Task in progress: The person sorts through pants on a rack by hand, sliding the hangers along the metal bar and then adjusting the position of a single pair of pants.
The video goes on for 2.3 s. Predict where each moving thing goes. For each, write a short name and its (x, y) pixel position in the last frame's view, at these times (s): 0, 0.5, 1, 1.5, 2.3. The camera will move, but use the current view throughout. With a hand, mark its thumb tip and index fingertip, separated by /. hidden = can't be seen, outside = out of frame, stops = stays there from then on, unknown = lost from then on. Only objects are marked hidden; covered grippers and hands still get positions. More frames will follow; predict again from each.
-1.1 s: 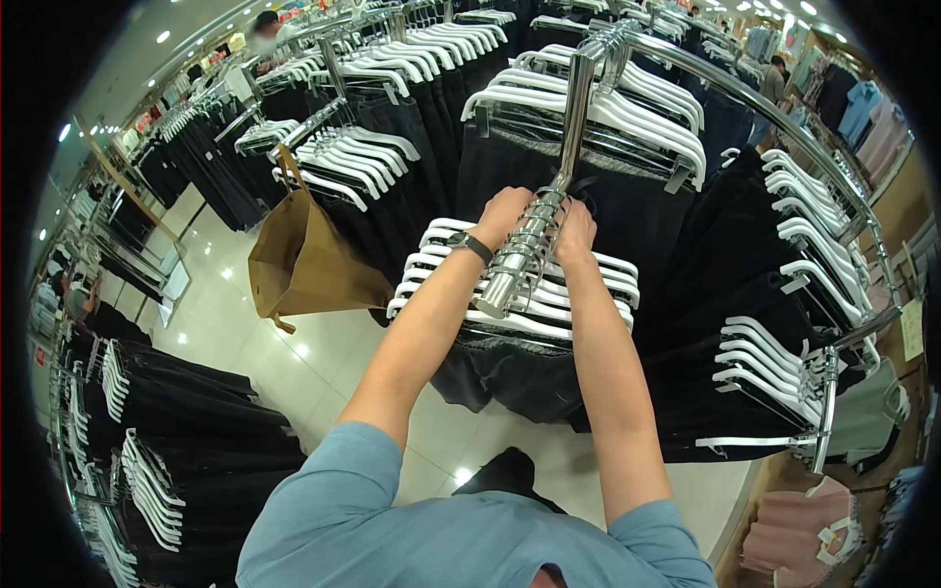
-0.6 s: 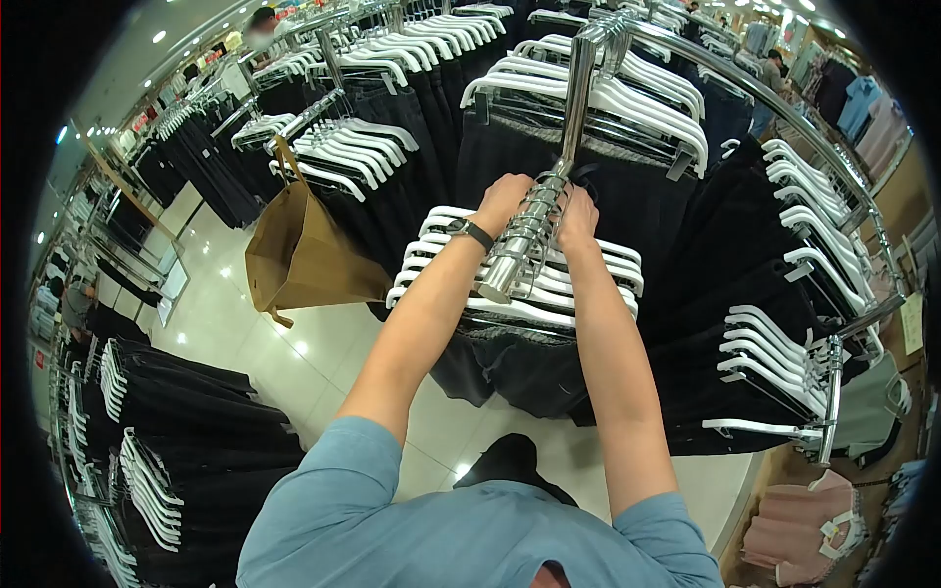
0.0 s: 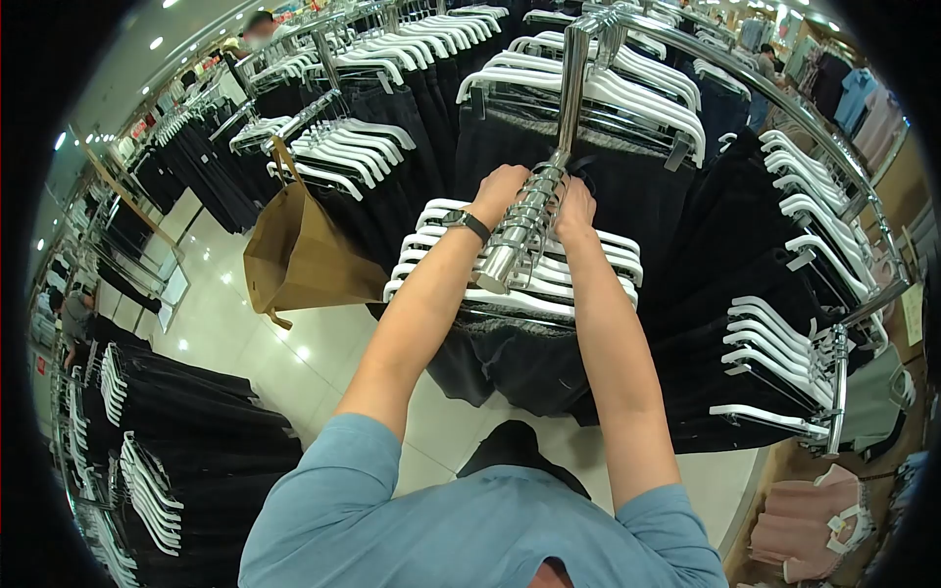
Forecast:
right hand: (543, 182)/(547, 187) (561, 171)/(550, 177) stops

